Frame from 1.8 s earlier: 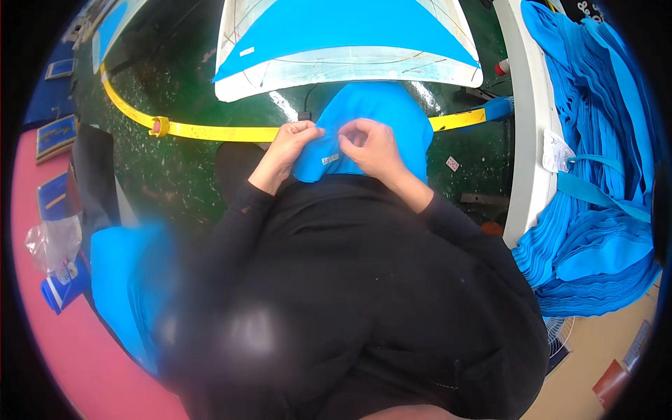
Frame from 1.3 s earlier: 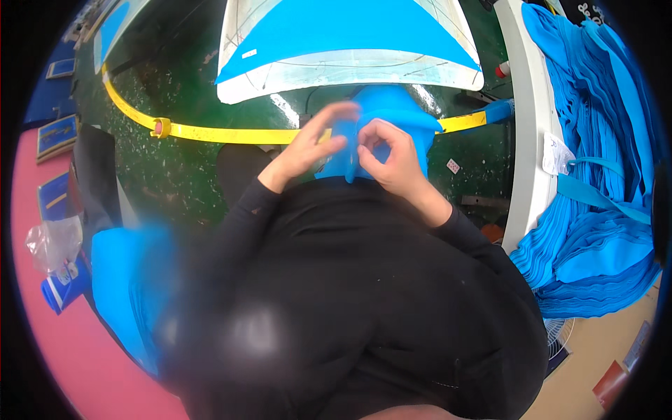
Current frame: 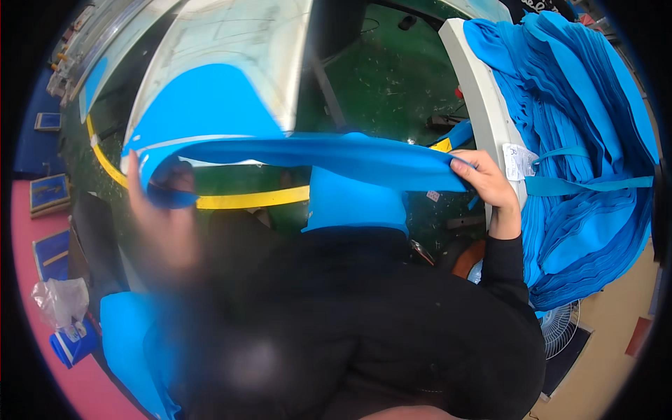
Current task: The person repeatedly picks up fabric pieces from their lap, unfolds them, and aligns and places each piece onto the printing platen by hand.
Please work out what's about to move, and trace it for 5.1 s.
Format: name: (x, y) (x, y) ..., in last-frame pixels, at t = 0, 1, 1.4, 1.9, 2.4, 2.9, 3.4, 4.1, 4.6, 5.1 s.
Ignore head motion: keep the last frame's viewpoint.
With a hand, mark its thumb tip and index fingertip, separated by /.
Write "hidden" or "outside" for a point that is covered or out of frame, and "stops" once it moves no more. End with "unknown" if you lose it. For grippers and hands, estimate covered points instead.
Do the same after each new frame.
blue fabric piece: (326, 155) (288, 10) (298, 56) (308, 74) (312, 74) (312, 78) (306, 82) stops
blue fabric piece: (357, 202) (357, 202) (357, 202) (357, 202) (357, 202) (357, 202) (346, 190) (341, 186) (350, 177) (362, 195)
left hand: (124, 171)/(143, 152) (168, 41)/(164, 40) (210, 102)/(212, 89) (221, 133)/(223, 116) (223, 133)/(223, 117) (209, 156)/(209, 144) (315, 188)/(311, 181) (315, 185)/(312, 183) (332, 203)/(325, 212) (310, 188)/(326, 182)
right hand: (450, 165)/(444, 175) outside (413, 52)/(407, 46) (420, 91)/(413, 81) (419, 95)/(413, 84) (438, 105)/(432, 91) (366, 172)/(357, 164) (350, 183)/(345, 179) (334, 216)/(339, 171) (444, 189)/(441, 177)

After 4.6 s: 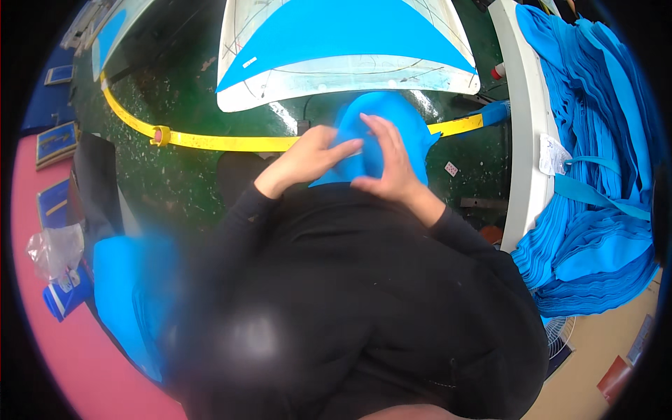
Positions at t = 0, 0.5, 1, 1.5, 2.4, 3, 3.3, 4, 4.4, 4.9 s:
blue fabric piece: (373, 131) (392, 145) (338, 95) (341, 102) (339, 110) (330, 60) (334, 24) (343, 1) (344, 17) (345, 21)
left hand: (353, 154)/(343, 163) (340, 126)/(358, 124) (174, 116)/(196, 93) (252, 116)/(260, 90) (187, 122)/(195, 92) (99, 112)/(116, 91) (146, 27)/(156, 22) (234, 43)/(241, 30) (240, 67)/(247, 50) (239, 69)/(245, 52)
right hand: (353, 168)/(366, 120) (472, 161)/(472, 149) (473, 136)/(461, 114) (473, 147)/(460, 126) (497, 125)/(490, 114) (518, 107)/(498, 84) (493, 44)/(478, 32) (454, 24)/(449, 15) (453, 51)/(449, 41) (452, 59)/(448, 49)

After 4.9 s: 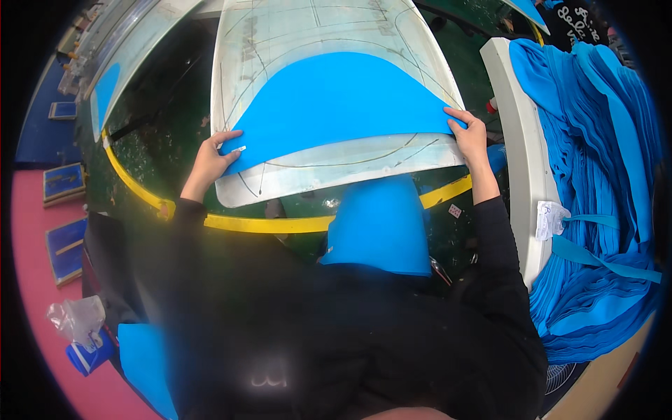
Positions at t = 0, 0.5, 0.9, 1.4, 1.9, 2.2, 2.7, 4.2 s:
blue fabric piece: (338, 98) (344, 98) (338, 100) (331, 117) stops
blue fabric piece: (378, 226) (378, 226) (378, 226) (375, 196) (375, 193) (375, 195) (385, 219) (324, 220)
left hand: (238, 153)/(242, 133) (226, 167)/(229, 151) (330, 224)/(326, 205) (337, 238)/(337, 223) (333, 225)/(338, 225) (335, 224)/(330, 199) (365, 233)/(372, 233) (155, 234)/(140, 216)
right hand: (450, 122)/(446, 111) (450, 124)/(446, 113) (448, 150)/(446, 135) (350, 240)/(354, 238) (345, 234)/(348, 233) (354, 237)/(359, 236) (413, 230)/(420, 206) (469, 218)/(468, 195)

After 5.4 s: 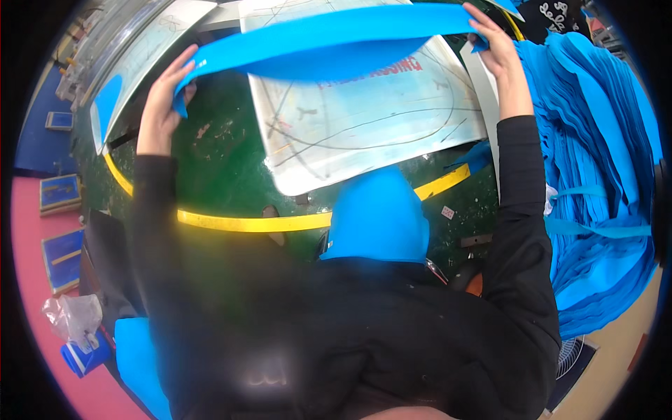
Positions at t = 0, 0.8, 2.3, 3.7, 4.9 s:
blue fabric piece: (331, 44) (325, 100) (333, 108) (108, 98) (108, 98)
blue fabric piece: (378, 217) (378, 217) (378, 217) (375, 192) (398, 214)
left hand: (188, 73)/(191, 57) (233, 155)/(236, 129) (233, 167)/(237, 139) (337, 239)/(333, 219) (378, 233)/(368, 244)
right hand: (463, 20)/(457, 7) (429, 106)/(425, 90) (432, 121)/(428, 104) (340, 232)/(345, 226) (446, 223)/(446, 215)

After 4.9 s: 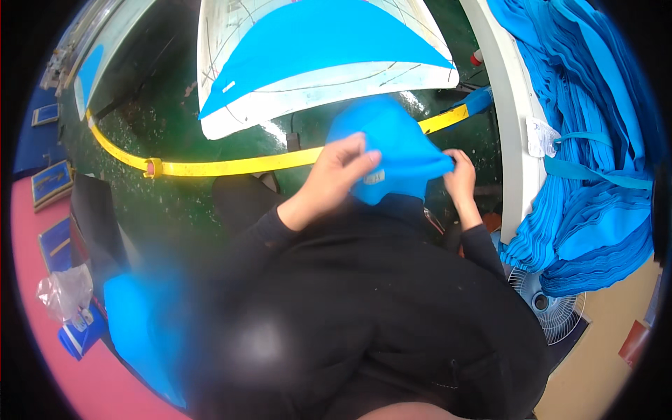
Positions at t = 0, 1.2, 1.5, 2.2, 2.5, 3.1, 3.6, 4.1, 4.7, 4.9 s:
blue fabric piece: (394, 152) (476, 263) (451, 229) (303, 48) outside (314, 31) outside (318, 29) (328, 31) (329, 33)
left hand: (373, 155)/(362, 169) (372, 204)/(374, 210) (252, 177)/(266, 134) (122, 77)/(130, 56) (169, 15)/(173, 3) (214, 65)/(219, 51) (197, 33)/(199, 18) (221, 100)/(224, 78) (220, 104)/(223, 82) (218, 105)/(221, 83)
right hand: (445, 162)/(445, 154) outside (572, 166)/(577, 142) (453, 66)/(455, 63) outside (426, 22)/(417, 22) outside (436, 52)/(421, 38) (436, 57)/(423, 42) (432, 56)/(421, 48)

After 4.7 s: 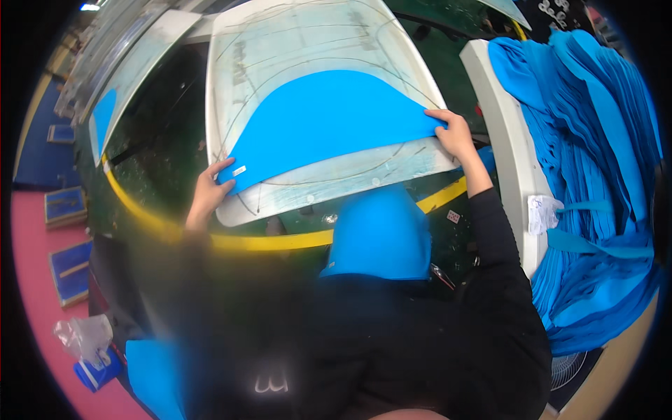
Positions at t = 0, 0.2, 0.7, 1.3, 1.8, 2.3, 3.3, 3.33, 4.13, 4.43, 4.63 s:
blue fabric piece: (380, 234) (380, 234) (380, 234) (364, 238) (365, 232) (368, 264) (291, 288) (286, 291) (274, 288) (306, 299) (288, 295)
left hand: (232, 185)/(233, 162) (230, 185)/(231, 162) (270, 218)/(274, 209) (335, 245)/(330, 237) (333, 235)/(332, 235) (367, 256)/(366, 251) (169, 240)/(181, 205) (159, 240)/(172, 206) (140, 253)/(148, 228) (134, 238)/(138, 214) (117, 237)/(123, 212)
right hand: (441, 129)/(427, 113) (436, 129)/(425, 120) (464, 194)/(458, 189) (359, 243)/(362, 239) (344, 241)/(344, 238) (363, 268)/(369, 234) (461, 236)/(462, 232) (458, 236)/(459, 233) (528, 188)/(532, 179) (547, 170)/(546, 163) (553, 145)/(545, 151)

